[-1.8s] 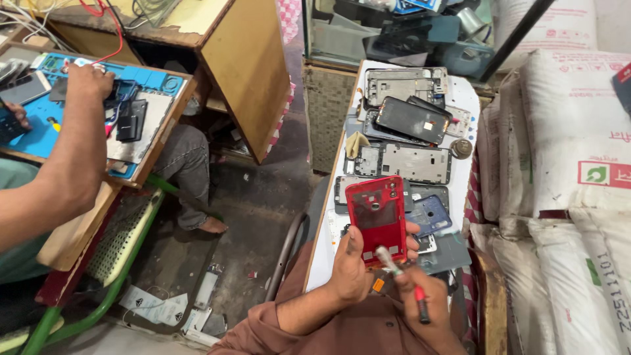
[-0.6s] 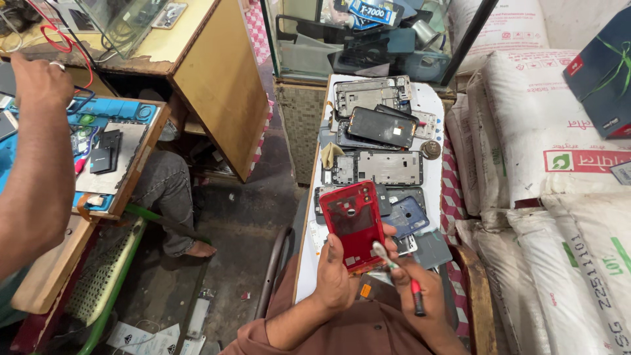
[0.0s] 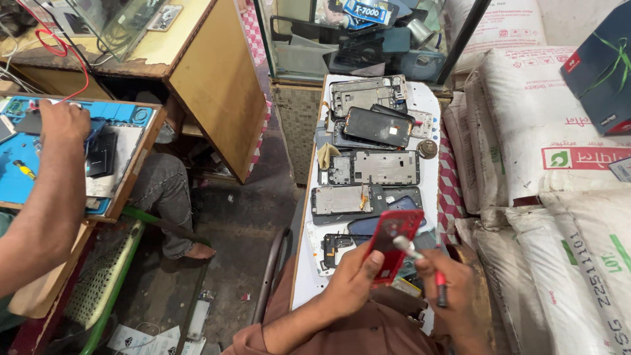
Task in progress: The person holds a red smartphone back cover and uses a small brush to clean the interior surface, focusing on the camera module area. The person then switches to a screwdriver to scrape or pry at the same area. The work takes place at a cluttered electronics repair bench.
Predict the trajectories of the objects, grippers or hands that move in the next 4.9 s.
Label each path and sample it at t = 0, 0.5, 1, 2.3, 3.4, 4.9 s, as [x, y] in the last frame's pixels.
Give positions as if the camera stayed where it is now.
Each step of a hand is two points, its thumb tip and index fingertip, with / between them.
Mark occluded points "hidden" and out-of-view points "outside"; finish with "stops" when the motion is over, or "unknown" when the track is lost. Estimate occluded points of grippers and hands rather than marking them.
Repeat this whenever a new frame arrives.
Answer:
red smartphone back cover: [393, 245] [403, 253] [412, 259] [405, 253] [403, 249] [398, 245]
small white toothbrush: [413, 252] [405, 266] [443, 247] [441, 241] [434, 244] [422, 248]
red and black screwdriver: [440, 280] [437, 285] [463, 276] [463, 269] [457, 271] [445, 274]
left hand: [379, 252]/[397, 244] [394, 265]/[399, 254] [402, 270]/[407, 251] [392, 260]/[399, 248] [391, 255]/[397, 242] [387, 258]/[391, 237]
right hand: [418, 259]/[415, 253] [423, 265]/[423, 260] [445, 251]/[443, 250] [444, 248]/[446, 248] [438, 251]/[440, 250] [427, 254]/[426, 252]

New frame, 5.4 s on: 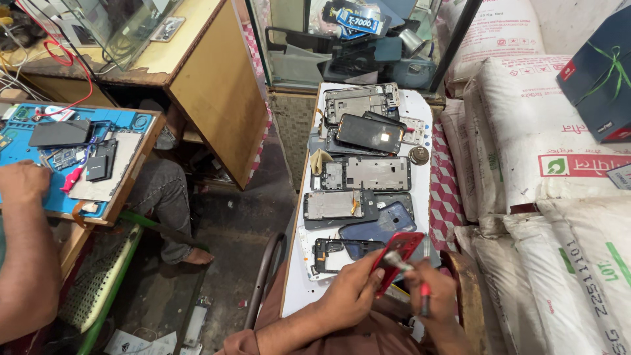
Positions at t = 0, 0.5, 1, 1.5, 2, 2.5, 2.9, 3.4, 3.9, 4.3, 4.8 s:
red smartphone back cover: [396, 261] [384, 253] [389, 256] [389, 258] [389, 258] [384, 256] [387, 261] [378, 252] [385, 252] [399, 262] [395, 260]
small white toothbrush: [404, 266] [402, 260] [415, 255] [393, 269] [408, 264] [407, 263] [412, 261] [394, 267] [402, 265] [425, 258] [408, 269]
red and black screwdriver: [425, 290] [426, 286] [434, 282] [418, 293] [434, 289] [436, 288] [437, 287] [420, 288] [424, 288] [438, 285] [424, 292]
left hand: [379, 269]/[386, 249] [375, 263]/[380, 242] [379, 268]/[385, 243] [375, 269]/[380, 246] [375, 270]/[382, 252] [373, 268]/[379, 249] [377, 270]/[382, 250] [369, 264]/[375, 242] [379, 271]/[383, 242] [390, 286]/[398, 250] [381, 286]/[393, 248]
right hand: [409, 267]/[409, 264] [408, 266]/[411, 263] [417, 261]/[417, 259] [402, 273]/[405, 269] [413, 270]/[416, 266] [416, 269]/[418, 265] [416, 268]/[417, 266] [403, 270]/[408, 273] [409, 267]/[408, 268] [427, 262]/[422, 264] [411, 265]/[405, 269]

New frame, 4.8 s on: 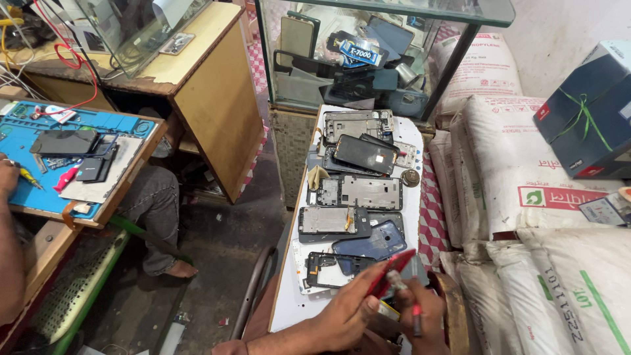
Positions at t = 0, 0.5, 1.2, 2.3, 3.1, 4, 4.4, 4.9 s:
small white toothbrush: [401, 286] [385, 299] [415, 283] [412, 282] [416, 273] [398, 283] [397, 286] [405, 279]
red and black screwdriver: [416, 310] [405, 318] [429, 309] [430, 308] [434, 300] [419, 308] [420, 310] [428, 305]
right hand: [404, 282]/[397, 286] [393, 299]/[390, 291] [415, 284]/[414, 280] [413, 284]/[417, 281] [417, 279]/[419, 277] [411, 282]/[415, 280] [408, 285]/[412, 283] [408, 285]/[415, 277]

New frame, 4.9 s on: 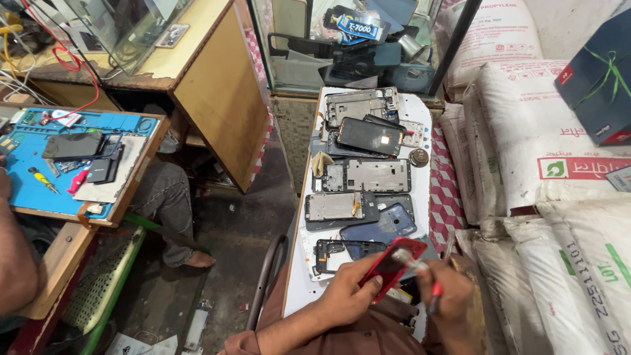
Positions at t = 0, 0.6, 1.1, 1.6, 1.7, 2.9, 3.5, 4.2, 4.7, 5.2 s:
red smartphone back cover: [393, 266] [395, 259] [389, 256] [381, 244] [366, 239] [340, 234] [348, 236] [348, 238] [373, 250] [385, 267]
small white toothbrush: [413, 263] [406, 269] [393, 273] [374, 282] [389, 263] [389, 269] [374, 284] [370, 279] [393, 264] [400, 267]
red and black screwdriver: [437, 290] [426, 293] [418, 295] [402, 301] [418, 290] [415, 291] [397, 301] [403, 299] [420, 290] [427, 291]
left hand: [379, 278]/[393, 251] [378, 277]/[387, 251] [383, 277]/[392, 247] [361, 251]/[378, 230] [354, 245]/[375, 224] [317, 234]/[357, 213] [324, 234]/[364, 218] [329, 236]/[365, 223] [358, 248]/[388, 247] [370, 260]/[395, 265]
right hand: [416, 270]/[424, 261] [411, 270]/[415, 269] [399, 276]/[401, 276] [385, 281]/[390, 284] [393, 274]/[396, 276] [392, 274]/[397, 276] [379, 286]/[384, 282] [385, 279]/[392, 276] [401, 270]/[406, 269] [403, 272]/[405, 274]

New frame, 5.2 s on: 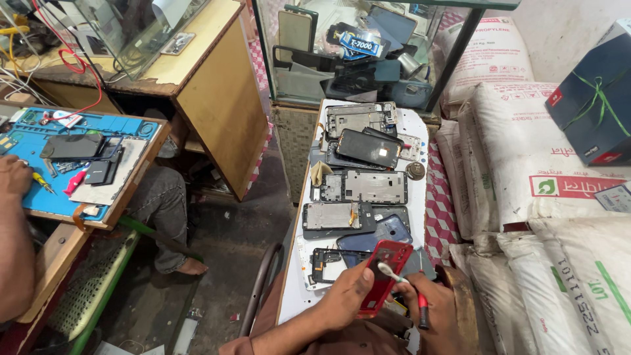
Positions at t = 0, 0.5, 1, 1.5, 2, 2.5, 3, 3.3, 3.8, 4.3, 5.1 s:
red smartphone back cover: [383, 277] [382, 279] [381, 275] [377, 272] [379, 273] [375, 265] [385, 275] [382, 270] [389, 280] [373, 268] [376, 270]
small white toothbrush: [396, 277] [396, 277] [411, 264] [393, 278] [389, 284] [401, 269] [398, 280] [406, 270] [393, 286] [399, 270] [400, 273]
red and black screwdriver: [423, 302] [425, 300] [433, 293] [417, 302] [417, 303] [427, 294] [422, 302] [431, 295] [419, 306] [427, 295] [427, 297]
left hand: [367, 270]/[392, 275] [365, 272]/[384, 289] [359, 273]/[387, 272] [356, 274]/[388, 257] [359, 273]/[389, 263] [354, 269]/[384, 255] [366, 278]/[389, 269] [365, 275]/[384, 271] [367, 279]/[391, 277] [354, 268]/[383, 261] [359, 274]/[386, 262]
right hand: [399, 282]/[401, 285] [403, 280]/[408, 280] [412, 274]/[415, 276] [400, 280]/[402, 282] [397, 285]/[403, 285] [406, 277]/[411, 281] [401, 284]/[405, 284] [409, 277]/[413, 279] [398, 287]/[403, 283] [402, 278]/[407, 280] [402, 281]/[407, 282]

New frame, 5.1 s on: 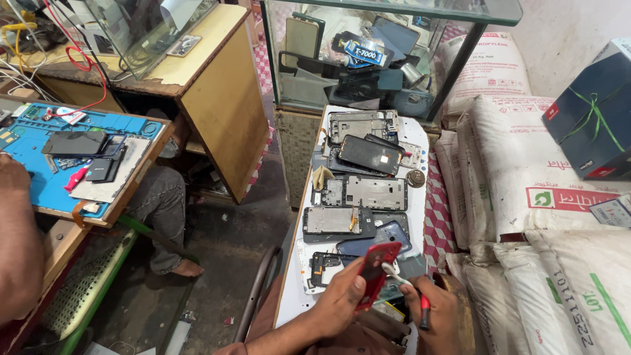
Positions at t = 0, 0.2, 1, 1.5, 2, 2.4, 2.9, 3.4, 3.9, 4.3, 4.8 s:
small white toothbrush: [398, 278] [386, 292] [393, 283] [392, 289] [385, 288] [390, 285] [406, 279] [394, 289] [409, 277] [405, 279] [417, 266]
red and black screwdriver: [425, 303] [414, 311] [421, 304] [419, 309] [413, 309] [416, 306] [428, 306] [422, 310] [431, 303] [428, 302] [437, 294]
left hand: [360, 277]/[386, 267] [358, 281]/[385, 269] [359, 275]/[383, 264] [365, 285]/[389, 268] [359, 279]/[381, 267] [367, 282]/[373, 266] [370, 301]/[386, 266] [362, 315]/[388, 273] [370, 297]/[386, 274] [368, 293]/[382, 269] [360, 280]/[371, 264]
right hand: [401, 286]/[405, 287] [390, 295]/[398, 292] [397, 288]/[402, 289] [395, 291]/[401, 289] [392, 291]/[400, 289] [396, 286]/[401, 289] [409, 282]/[412, 288] [400, 289]/[404, 291] [410, 282]/[411, 288] [409, 284]/[410, 290] [416, 277]/[416, 291]

